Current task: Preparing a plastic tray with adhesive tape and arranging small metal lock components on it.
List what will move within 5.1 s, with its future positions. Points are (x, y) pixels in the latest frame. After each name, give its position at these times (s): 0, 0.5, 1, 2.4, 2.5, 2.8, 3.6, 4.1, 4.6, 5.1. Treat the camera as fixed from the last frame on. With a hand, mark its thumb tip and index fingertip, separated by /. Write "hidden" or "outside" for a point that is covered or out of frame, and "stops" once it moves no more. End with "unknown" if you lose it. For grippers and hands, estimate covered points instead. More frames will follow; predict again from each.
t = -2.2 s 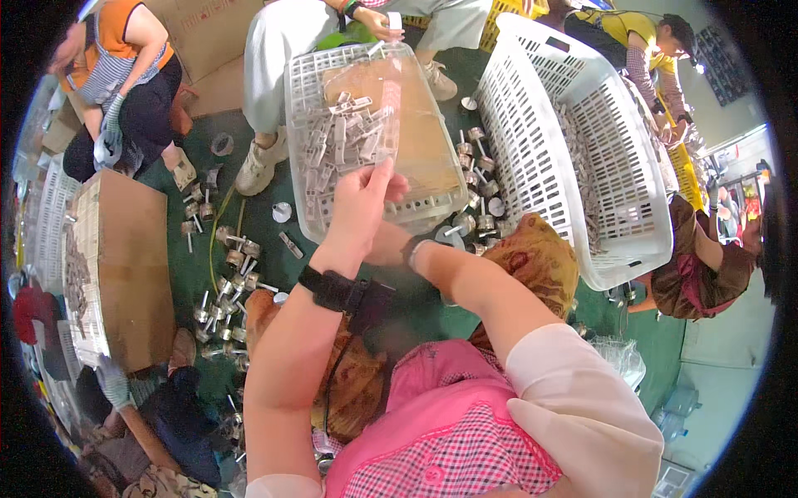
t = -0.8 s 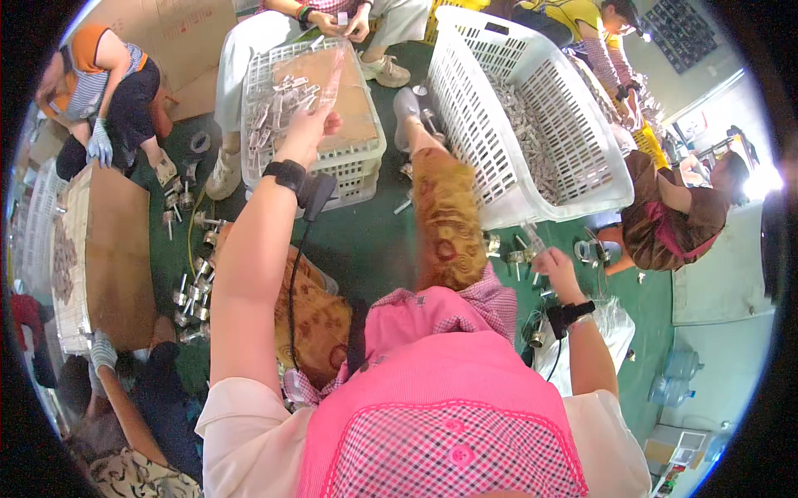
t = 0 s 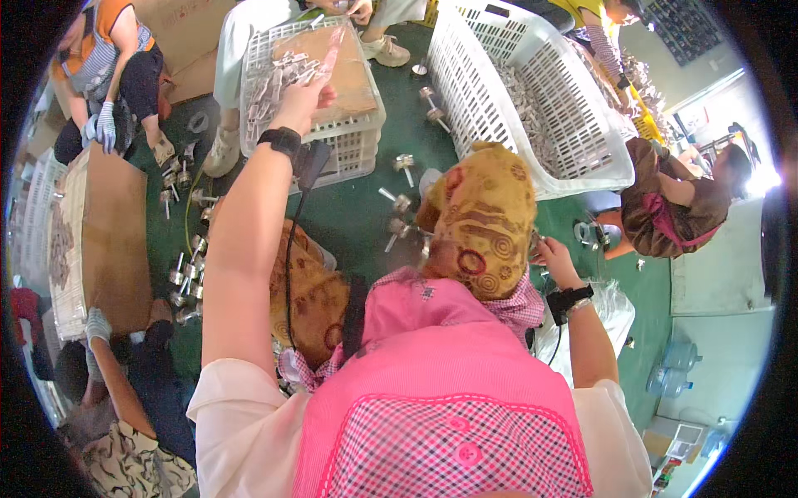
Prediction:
clear adhesive tape strip: (332, 52) (332, 58) (328, 62) (340, 85) (337, 90) (340, 97) (340, 72) (349, 91) (353, 87) (347, 67)
flat slotted metal lock piece: (535, 243) (531, 250) hidden hidden hidden hidden hidden hidden hidden (385, 162)
left hand: (325, 78)/(330, 87) (330, 88)/(335, 100) (331, 84)/(336, 97) (346, 101)/(351, 120) (344, 101)/(349, 120) (342, 110)/(344, 127) (344, 106)/(351, 127) (357, 124)/(359, 137) (365, 135)/(368, 147) (358, 131)/(362, 147)
right hand: (541, 243)/(537, 249) (537, 258)/(535, 265) (534, 257)/(532, 257) (352, 286)/(361, 285) (356, 300)/(359, 297) (369, 299)/(370, 308) (381, 282)/(382, 284) (371, 276)/(373, 280) (359, 255)/(357, 258) (399, 153)/(400, 153)

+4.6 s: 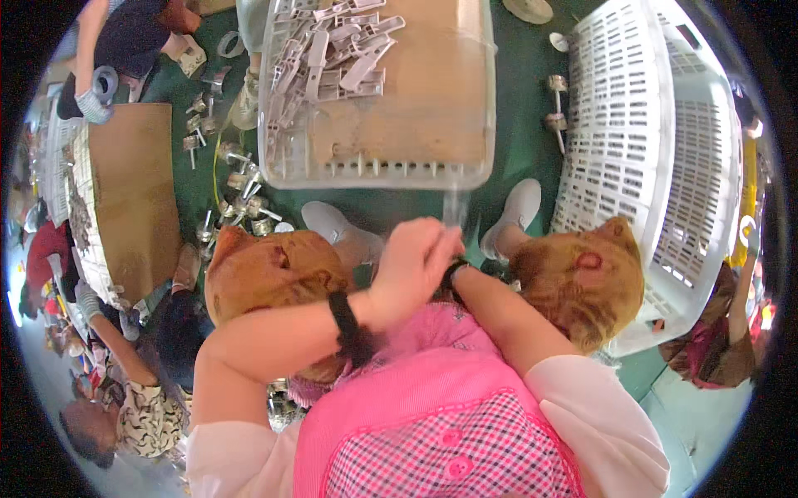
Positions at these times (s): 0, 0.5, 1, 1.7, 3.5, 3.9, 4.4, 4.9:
clear adhesive tape strip: (464, 112) (465, 84) (477, 101) hidden (460, 99) (465, 103) (462, 105) (462, 112)
flat slotted metal lock piece: hidden (472, 190) (544, 156) (542, 109) (502, 126) (471, 133) (465, 141) (458, 147)
left hand: (451, 237)/(448, 249) (444, 209)/(443, 219) (472, 207)/(468, 211) (447, 199)/(441, 203) (440, 203)/(444, 197) stops
right hand: (404, 262)/(402, 258) (494, 188)/(495, 182) (580, 170)/(578, 174) (570, 140)/(559, 134) (523, 146)/(511, 145) (500, 145)/(490, 145) (492, 150)/(483, 153) (485, 156)/(478, 159)

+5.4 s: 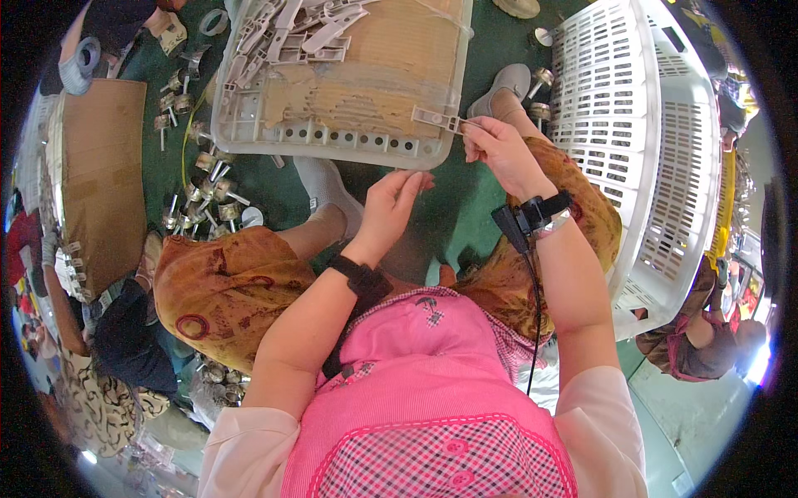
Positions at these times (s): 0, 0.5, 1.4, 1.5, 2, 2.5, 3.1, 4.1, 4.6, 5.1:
clear adhesive tape strip: (448, 85) (447, 85) (448, 87) (448, 87) hidden hidden (447, 84) (455, 65) (452, 56) (451, 53)
right hand: (466, 128)/(459, 133) (469, 128)/(461, 131) (472, 130)/(464, 133) (472, 130)/(464, 133) (469, 131)/(462, 136) (468, 131)/(463, 140) (467, 126)/(466, 140) (466, 123)/(463, 115) (417, 154)/(414, 128) (402, 147)/(397, 126)

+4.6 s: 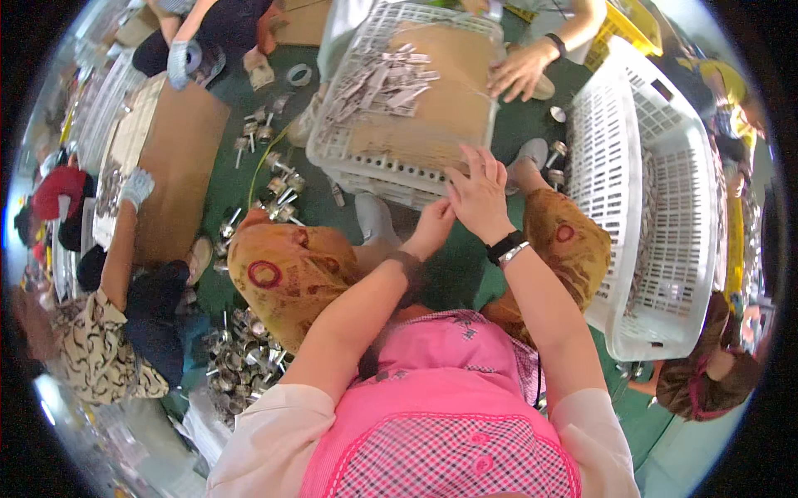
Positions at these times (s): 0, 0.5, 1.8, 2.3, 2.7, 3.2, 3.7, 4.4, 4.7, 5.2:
clear adhesive tape strip: (480, 124) (479, 122) (476, 126) (453, 98) (432, 87) (437, 82) (435, 92) (440, 100) (451, 97) (449, 109)
flat slotted metal lock piece: hidden hidden (562, 88) (414, 177) (391, 164) (397, 157) (396, 164) (416, 191) (426, 173) hidden
left hand: (458, 205)/(458, 205) (466, 209)/(470, 212) (448, 199)/(456, 208) (423, 134)/(436, 155) (398, 123)/(408, 142) (405, 115)/(415, 139) (403, 126)/(413, 148) (434, 168)/(444, 186) (444, 188)/(450, 203) (432, 217)/(440, 230)
right hand: (454, 186)/(453, 167) (444, 180)/(441, 165) (572, 118)/(566, 115) (416, 184)/(412, 177) (459, 181)/(452, 177) (457, 167)/(449, 177) (463, 169)/(460, 179) (483, 181)/(471, 195) (470, 192)/(458, 203) (474, 202)/(462, 215)

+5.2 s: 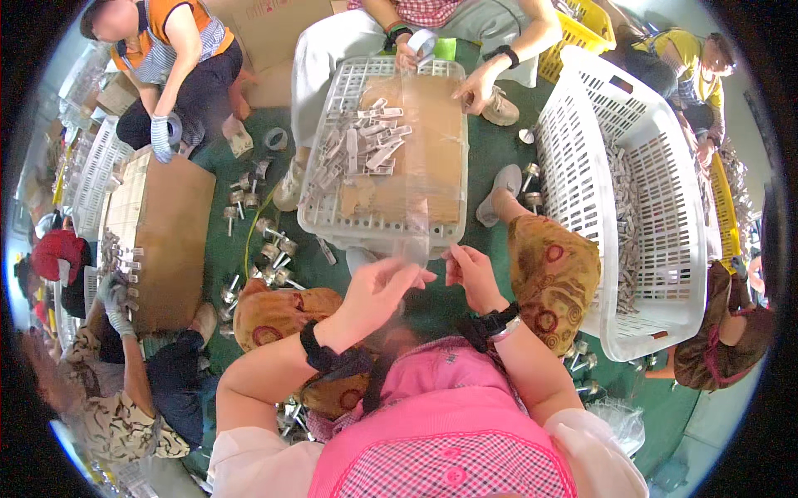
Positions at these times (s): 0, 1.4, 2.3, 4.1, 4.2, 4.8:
clear adhesive tape strip: (415, 168) (294, 86) hidden hidden hidden hidden
flat slotted metal lock piece: hidden (279, 218) (419, 218) hidden hidden hidden
pile of flat metal lock pieces: (360, 143) (360, 143) (360, 143) (343, 127) (344, 125) (310, 123)
left hand: (414, 270)/(424, 280) (276, 143)/(292, 192) (423, 236)/(446, 238) (342, 176)/(344, 148) (343, 175)/(345, 147) (319, 180)/(312, 148)
right hand: (456, 245)/(446, 258) (480, 239)/(477, 229) (424, 258)/(412, 238) (392, 180)/(375, 164) (395, 174)/(378, 157) (411, 185)/(396, 156)

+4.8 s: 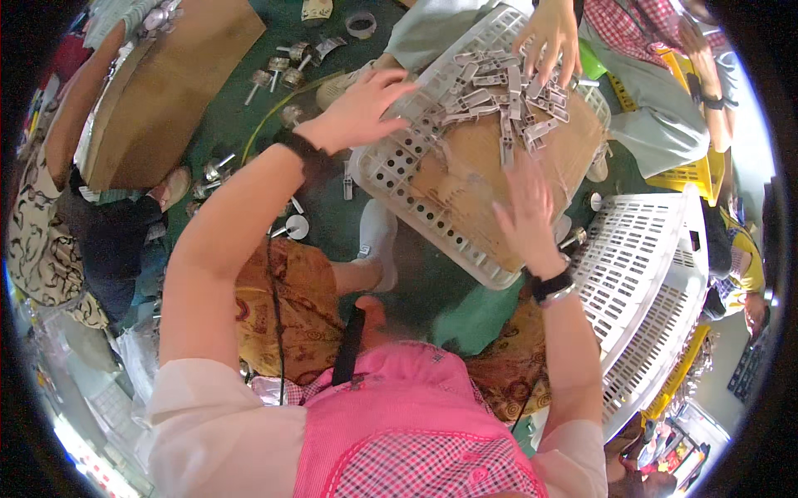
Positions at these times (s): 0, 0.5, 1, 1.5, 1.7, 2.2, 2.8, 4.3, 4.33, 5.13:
clear adhesive tape strip: hidden hidden hidden hidden hidden hidden hidden (420, 144) (422, 144) (464, 158)
left hand: (404, 124)/(424, 84) (405, 134)/(411, 114) (392, 122)/(400, 118) (422, 102)/(416, 95) (411, 108)/(405, 103) (414, 113)/(405, 108) (448, 112)/(416, 101) (370, 91)/(364, 92) (370, 88)/(363, 90) (416, 67)/(419, 73)
right hand: (499, 205)/(508, 166) (448, 233)/(458, 194) unknown

